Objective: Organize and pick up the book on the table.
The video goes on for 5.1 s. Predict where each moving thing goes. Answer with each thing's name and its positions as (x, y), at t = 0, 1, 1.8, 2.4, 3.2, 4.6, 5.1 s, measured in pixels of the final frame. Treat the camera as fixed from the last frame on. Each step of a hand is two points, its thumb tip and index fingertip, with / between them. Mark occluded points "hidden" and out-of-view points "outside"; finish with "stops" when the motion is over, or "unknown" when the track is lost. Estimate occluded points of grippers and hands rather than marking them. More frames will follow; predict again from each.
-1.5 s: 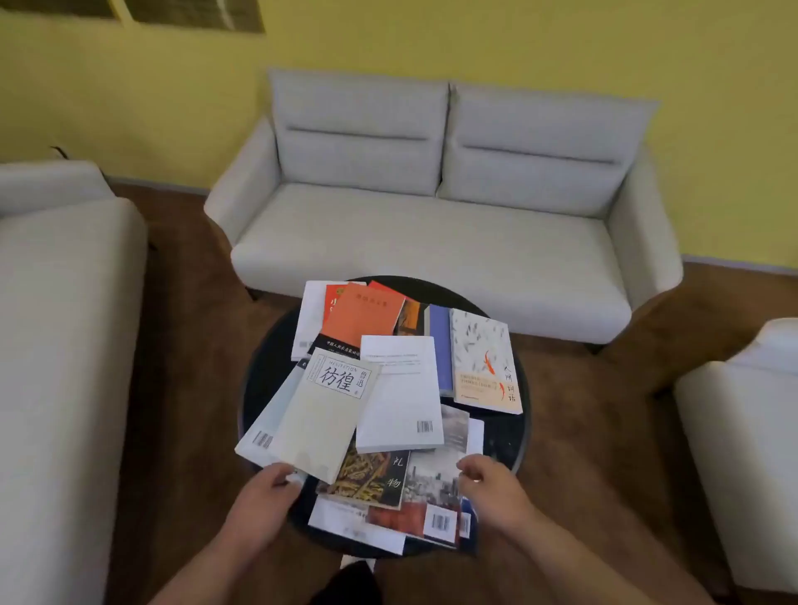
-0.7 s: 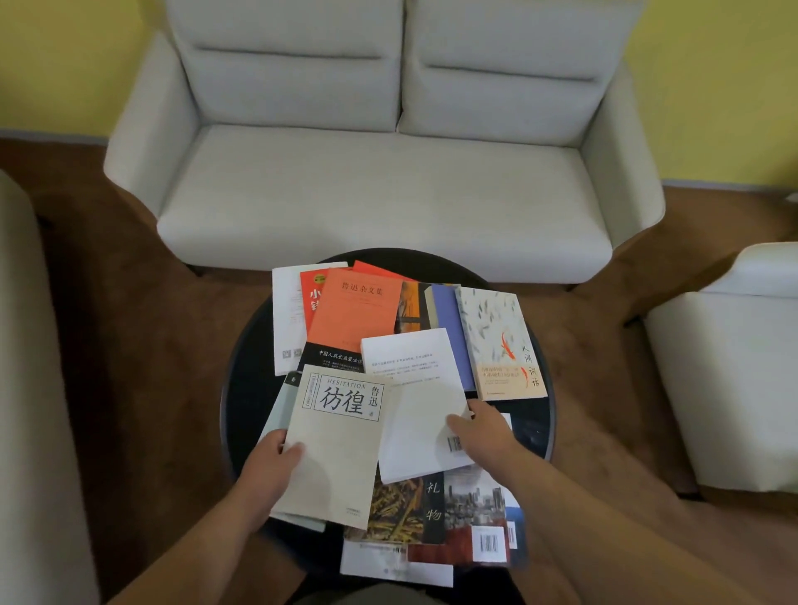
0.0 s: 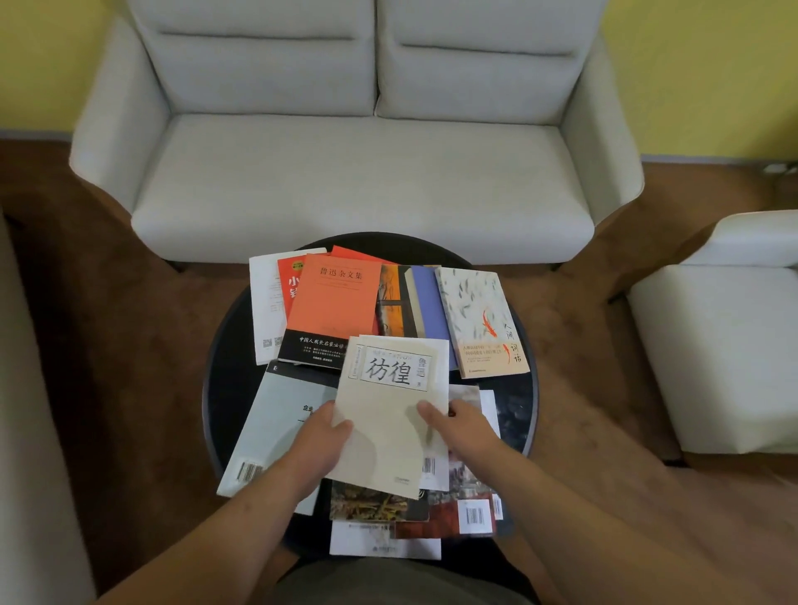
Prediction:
book stack with pale blue cover: (274, 430) (292, 438) (378, 439) (382, 442) (433, 454) (439, 462) (441, 459)
cream book with large Chinese title: (384, 418) (394, 442) (429, 496) (437, 477) (494, 427) hidden hidden
white book with barcode: (438, 399) (400, 357) (408, 359) (417, 360) hidden hidden hidden
left hand: (346, 420)/(355, 411) (266, 438)/(267, 434) (353, 432)/(356, 429) (366, 427)/(351, 413) (413, 444)/(396, 436) (424, 388)/(404, 370) (489, 407)/(451, 404)
right hand: (415, 400)/(425, 414) (406, 433)/(407, 415) (407, 425)/(411, 417) (478, 434)/(487, 440) (495, 406)/(489, 420) (508, 449)/(496, 466) (521, 504)/(472, 526)

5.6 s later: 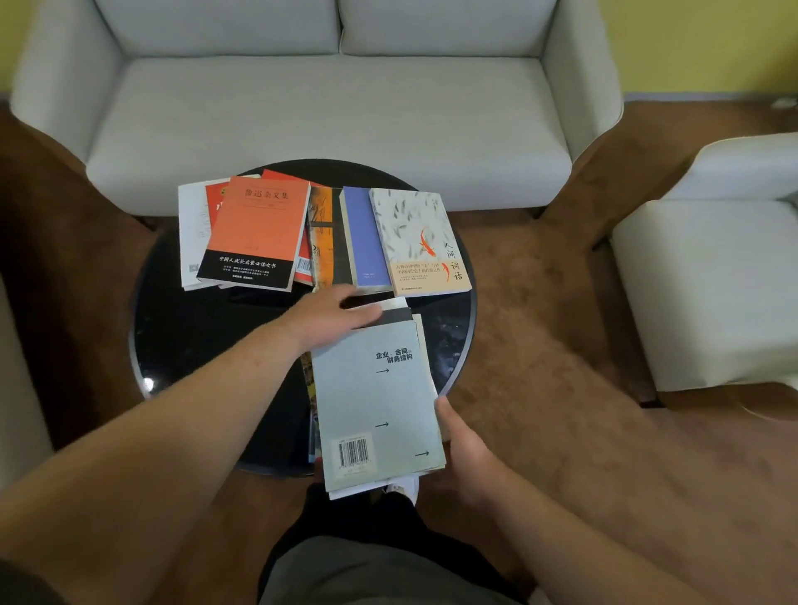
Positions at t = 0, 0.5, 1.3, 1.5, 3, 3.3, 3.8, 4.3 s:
left hand: (383, 307)/(374, 303) (336, 387)/(346, 393) (312, 325)/(341, 339) (291, 376)/(315, 382) (305, 446)/(350, 421) (306, 456)/(335, 487) (320, 409)/(338, 407) (324, 396)/(327, 389)
right hand: (441, 394)/(410, 420) (400, 369)/(387, 382) (392, 326)/(387, 341) (373, 307)/(387, 292) (311, 331)/(350, 348) (319, 290)/(333, 305) (404, 381)/(389, 386) (411, 352)/(398, 363)

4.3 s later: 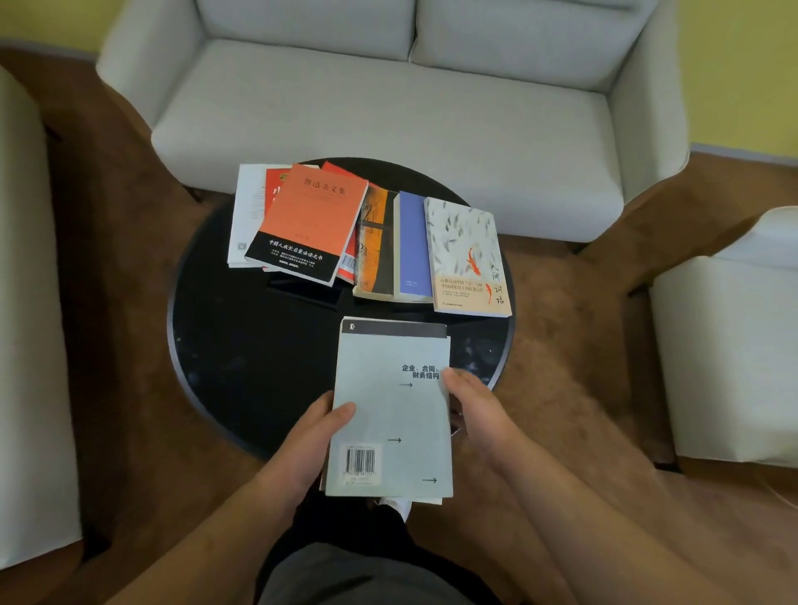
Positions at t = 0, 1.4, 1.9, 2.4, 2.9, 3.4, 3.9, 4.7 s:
book stack with pale blue cover: (391, 407) (415, 403) stops
book stack with koi fish cover: (466, 256) (407, 230) (386, 239) (348, 211) (314, 204) (291, 201) (286, 201) (267, 216)
orange book with black band: (309, 223) (309, 223) (298, 236) (280, 239) (252, 206) (232, 186) hidden hidden
left hand: (352, 398)/(353, 390) (384, 236)/(379, 224) (265, 206)/(248, 206) (261, 200)/(258, 194) (262, 180)/(276, 195) (247, 174)/(261, 195) (234, 145)/(265, 159) (228, 196)/(255, 212)
right hand: (445, 369)/(429, 378) (419, 229)/(417, 238) (396, 233)/(394, 233) (363, 198)/(373, 207) (332, 206)/(334, 192) (315, 184)/(312, 197) (333, 155)/(308, 172) (307, 167)/(304, 211)

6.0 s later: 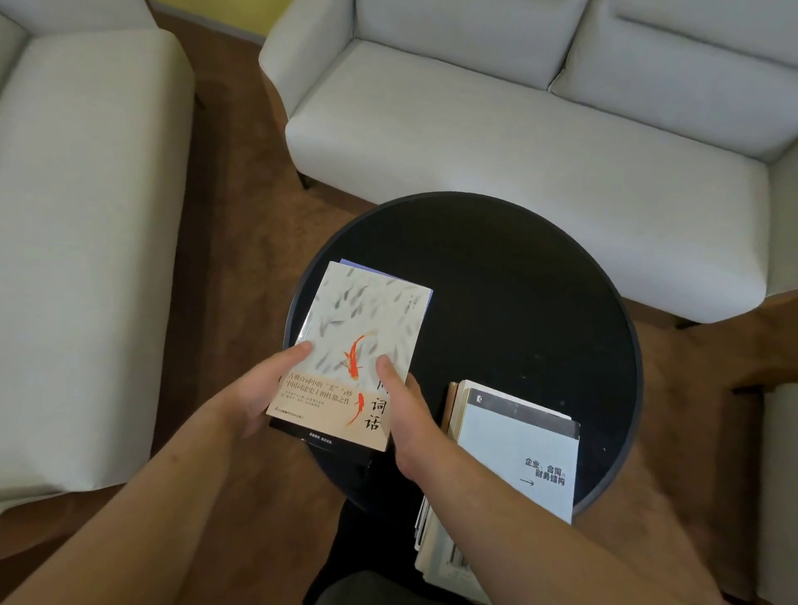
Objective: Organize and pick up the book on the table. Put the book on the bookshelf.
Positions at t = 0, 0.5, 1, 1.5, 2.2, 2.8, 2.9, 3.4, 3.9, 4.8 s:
book stack with pale blue cover: (509, 480) (509, 480) (509, 480) (509, 480) (509, 480) (475, 459) (475, 461) (455, 515) (466, 499) (322, 524)
left hand: (313, 347)/(329, 365) (241, 412)/(258, 438) (285, 399)/(318, 383) (306, 377)/(265, 384) (303, 385)/(292, 378) (480, 490)/(468, 469) (480, 491)/(468, 468) (466, 570)/(444, 524) (470, 570)/(459, 518) outside
right hand: (374, 360)/(377, 366) (373, 261)/(397, 238) (342, 291)/(361, 313) (351, 283)/(371, 254) (536, 465)/(551, 420) (537, 496)/(518, 476) (539, 496)/(519, 474) (518, 573)/(520, 525) (535, 594)/(529, 528) outside

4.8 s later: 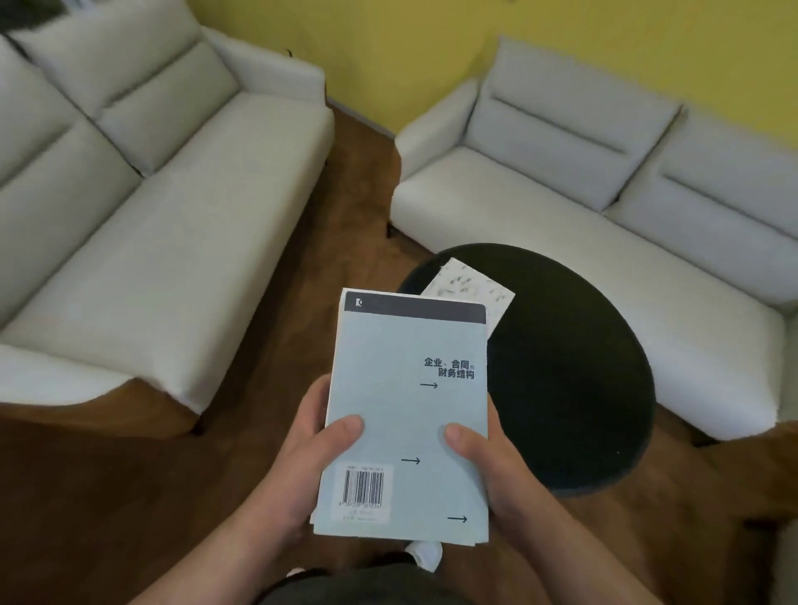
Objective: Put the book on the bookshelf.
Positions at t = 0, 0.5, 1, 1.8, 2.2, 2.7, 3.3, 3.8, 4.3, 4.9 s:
book stack with pale blue cover: (405, 417) (16, 515) outside outside outside outside outside outside outside outside
left hand: (362, 435)/(358, 383) outside outside outside outside outside outside outside outside outside
right hand: (437, 443)/(441, 379) (40, 528)/(113, 430) outside outside outside outside outside outside outside outside

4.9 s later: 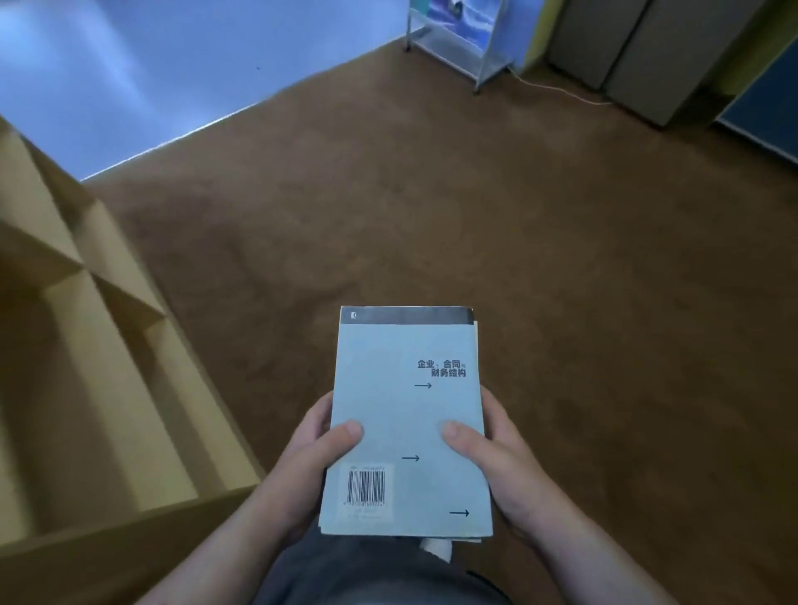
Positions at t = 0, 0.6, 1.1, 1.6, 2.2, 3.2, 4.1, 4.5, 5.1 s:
book stack with pale blue cover: (407, 419) (259, 242) (174, 182) (148, 231) (105, 286) (117, 301) outside outside outside
left hand: (368, 426)/(367, 401) (226, 256)/(234, 253) (158, 174)/(156, 210) (155, 238)/(141, 268) (120, 284)/(106, 321) (162, 292)/(111, 319) outside outside outside
right hand: (441, 435)/(443, 388) (276, 222)/(283, 219) (183, 153)/(179, 175) (144, 197)/(141, 231) (97, 250)/(79, 291) (146, 276)/(75, 304) outside outside outside

